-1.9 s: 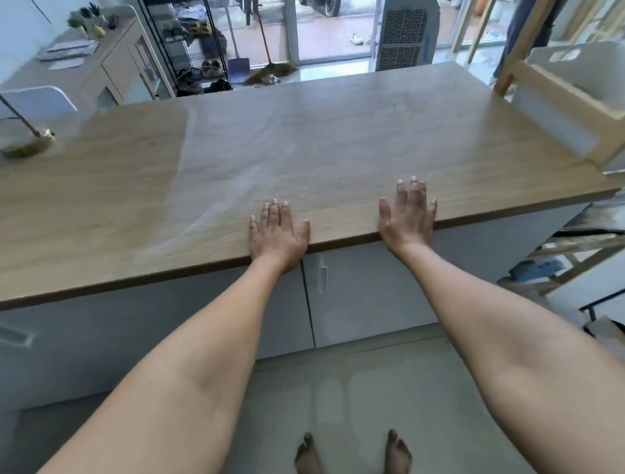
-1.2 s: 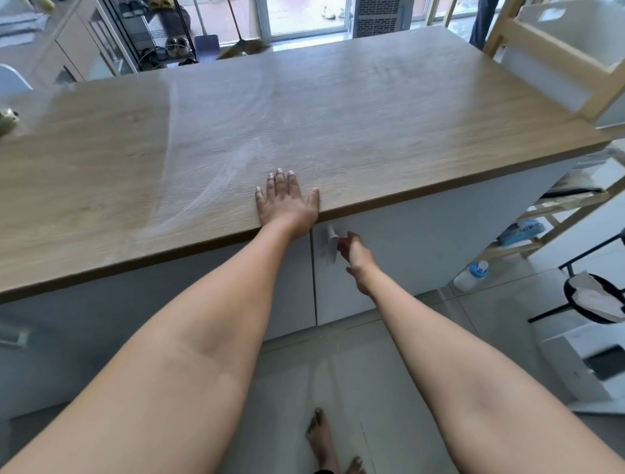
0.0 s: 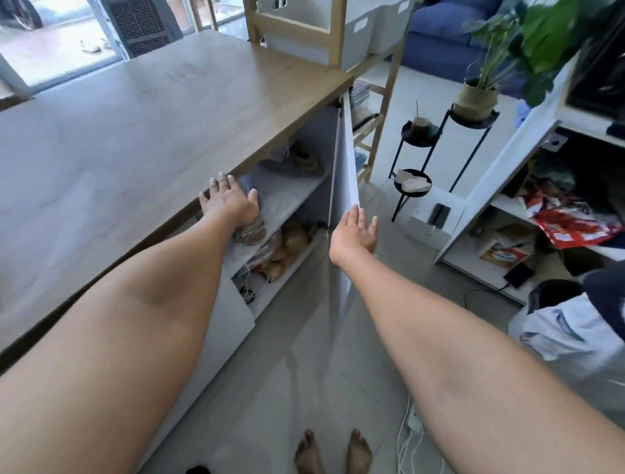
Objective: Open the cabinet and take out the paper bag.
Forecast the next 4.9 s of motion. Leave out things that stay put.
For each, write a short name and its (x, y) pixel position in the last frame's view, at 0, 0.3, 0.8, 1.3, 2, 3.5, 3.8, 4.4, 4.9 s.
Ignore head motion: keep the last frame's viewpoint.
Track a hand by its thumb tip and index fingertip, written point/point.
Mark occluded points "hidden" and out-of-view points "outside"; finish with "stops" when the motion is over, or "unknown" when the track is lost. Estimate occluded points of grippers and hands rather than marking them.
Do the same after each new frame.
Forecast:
white cabinet door: (344, 186) (376, 213) (406, 204) (403, 185) stops
left hand: (252, 190)/(226, 174) (259, 194)/(232, 177) (268, 199)/(239, 178) (297, 195)/(274, 173) (342, 176)/(322, 166) (283, 155)/(281, 167) (284, 152)/(280, 163) (279, 162)/(281, 161) (279, 159)/(272, 169)
right hand: (353, 239)/(353, 205) (405, 237)/(407, 204) (440, 242)/(458, 201) (419, 225)/(432, 199) (416, 181)/(417, 169) (315, 145)/(319, 143) (304, 144)/(305, 147) (300, 138)/(303, 152) (291, 142)/(296, 157)

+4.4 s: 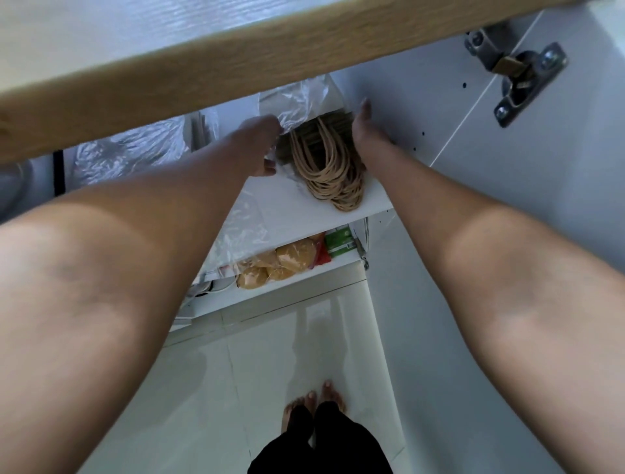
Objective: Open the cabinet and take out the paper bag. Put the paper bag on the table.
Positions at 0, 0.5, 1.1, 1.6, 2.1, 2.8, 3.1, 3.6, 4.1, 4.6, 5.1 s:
plastic-wrapped pack of small paper bags: (312, 135) (305, 142) (327, 187) (304, 317) hidden hidden hidden outside outside outside outside
left hand: (279, 137)/(282, 138) (281, 132)/(267, 144) (313, 146)/(279, 156) (271, 320)/(212, 272) unknown
right hand: (362, 102)/(364, 131) (332, 102)/(350, 133) (358, 148)/(354, 161) (355, 335)/(378, 281) unknown

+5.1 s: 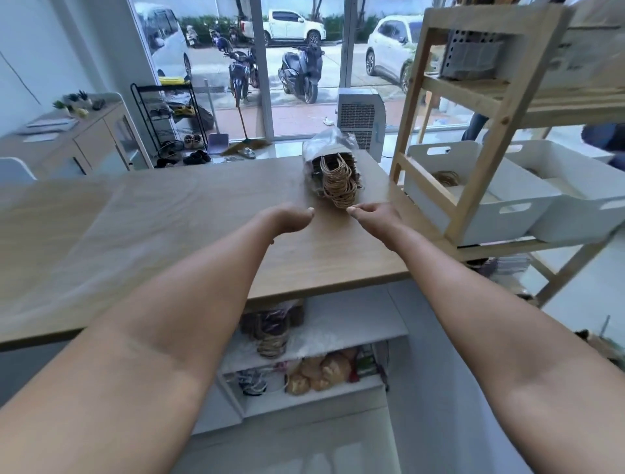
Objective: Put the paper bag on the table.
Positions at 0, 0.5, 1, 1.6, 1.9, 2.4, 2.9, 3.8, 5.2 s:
plastic-wrapped pack of large paper bags: (271, 327) (271, 327) (271, 327) (271, 313) (272, 314) (281, 366) (282, 417) (336, 440) (238, 253)
left hand: (313, 207)/(296, 210) (259, 331)/(246, 326) (241, 351)/(236, 356) (241, 303)/(231, 313) (248, 313)/(242, 323) (254, 349)/(254, 375) (262, 396)/(258, 414) (303, 388)/(296, 384) (204, 221)/(198, 245)
right hand: (347, 208)/(347, 210) (291, 312)/(294, 322) (295, 328)/(305, 328) (290, 299)/(303, 311) (290, 312)/(295, 318) (304, 362)/(304, 369) (314, 412)/(312, 419) (395, 450)/(398, 450) (287, 219)/(295, 227)

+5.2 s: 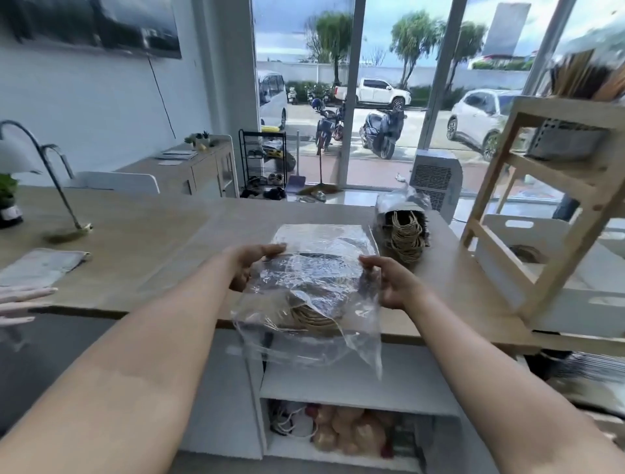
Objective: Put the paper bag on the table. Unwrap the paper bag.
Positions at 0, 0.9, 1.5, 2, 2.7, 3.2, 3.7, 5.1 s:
plastic-wrapped pack of large paper bags: (314, 279) (312, 234) (304, 236) (297, 226) stops
left hand: (292, 247)/(278, 266) (290, 211)/(284, 222) (286, 207)/(278, 215) (375, 188)/(358, 185) (391, 200)/(386, 206) (390, 197)/(382, 204) (392, 199)/(383, 207) (388, 203)/(385, 210)
right hand: (358, 259)/(364, 267) (334, 215)/(334, 216) (331, 206)/(342, 220) (402, 186)/(410, 185) (427, 217)/(426, 216) (440, 225)/(438, 227) (429, 223)/(436, 229) (399, 203)/(403, 214)

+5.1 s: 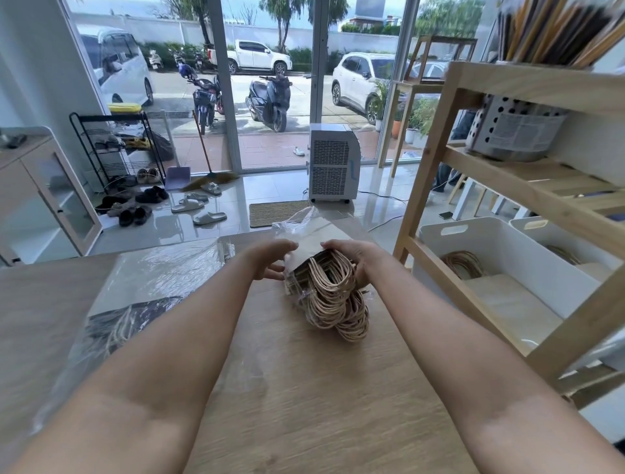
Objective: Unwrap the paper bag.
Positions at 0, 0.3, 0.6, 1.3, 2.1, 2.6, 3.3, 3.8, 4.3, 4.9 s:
plastic-wrapped pack of small paper bags: (314, 274) (307, 279) (300, 278) (364, 314) stops
stack of brown paper bags: (320, 248) (320, 247) (317, 248) (391, 295) (452, 391) (445, 386) (444, 388) (448, 393) (422, 341) (417, 342)
left hand: (298, 247)/(295, 251) (299, 246)/(296, 249) (297, 244)/(291, 246) (375, 276)/(369, 193) (436, 404)/(432, 322) (425, 389)/(426, 327) (422, 394)/(419, 330) (424, 399)/(419, 339) (423, 370)/(394, 326) (425, 378)/(385, 329)
right hand: (315, 248)/(324, 266) (309, 244)/(317, 263) (319, 249)/(327, 258) (438, 316)/(447, 276) (503, 368)/(544, 329) (492, 383)/(478, 349) (494, 371)/(488, 377) (499, 362)/(497, 378) (473, 379)/(480, 315) (468, 357)/(457, 317)

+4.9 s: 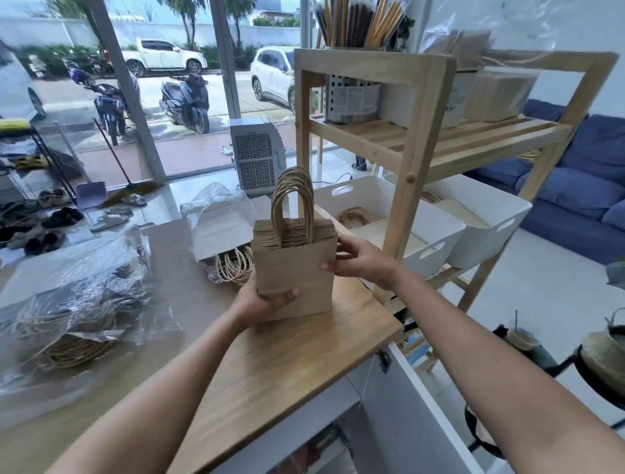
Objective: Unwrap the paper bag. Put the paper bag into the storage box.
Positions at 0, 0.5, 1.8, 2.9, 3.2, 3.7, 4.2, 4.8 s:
stack of brown paper bags: (294, 269) (322, 281) (505, 217) (462, 211) (466, 209) (474, 204) (474, 204) hidden
left hand: (301, 292)/(279, 270) (307, 286)/(303, 257) (486, 200)/(493, 212) (461, 202)/(453, 207) unknown
right hand: (323, 267)/(317, 242) (353, 276)/(350, 257) (579, 201)/(560, 225) (541, 209)/(521, 214) (536, 207)/(517, 214) (524, 222)/(521, 218) (454, 267)/(447, 262) (154, 357)/(184, 313)

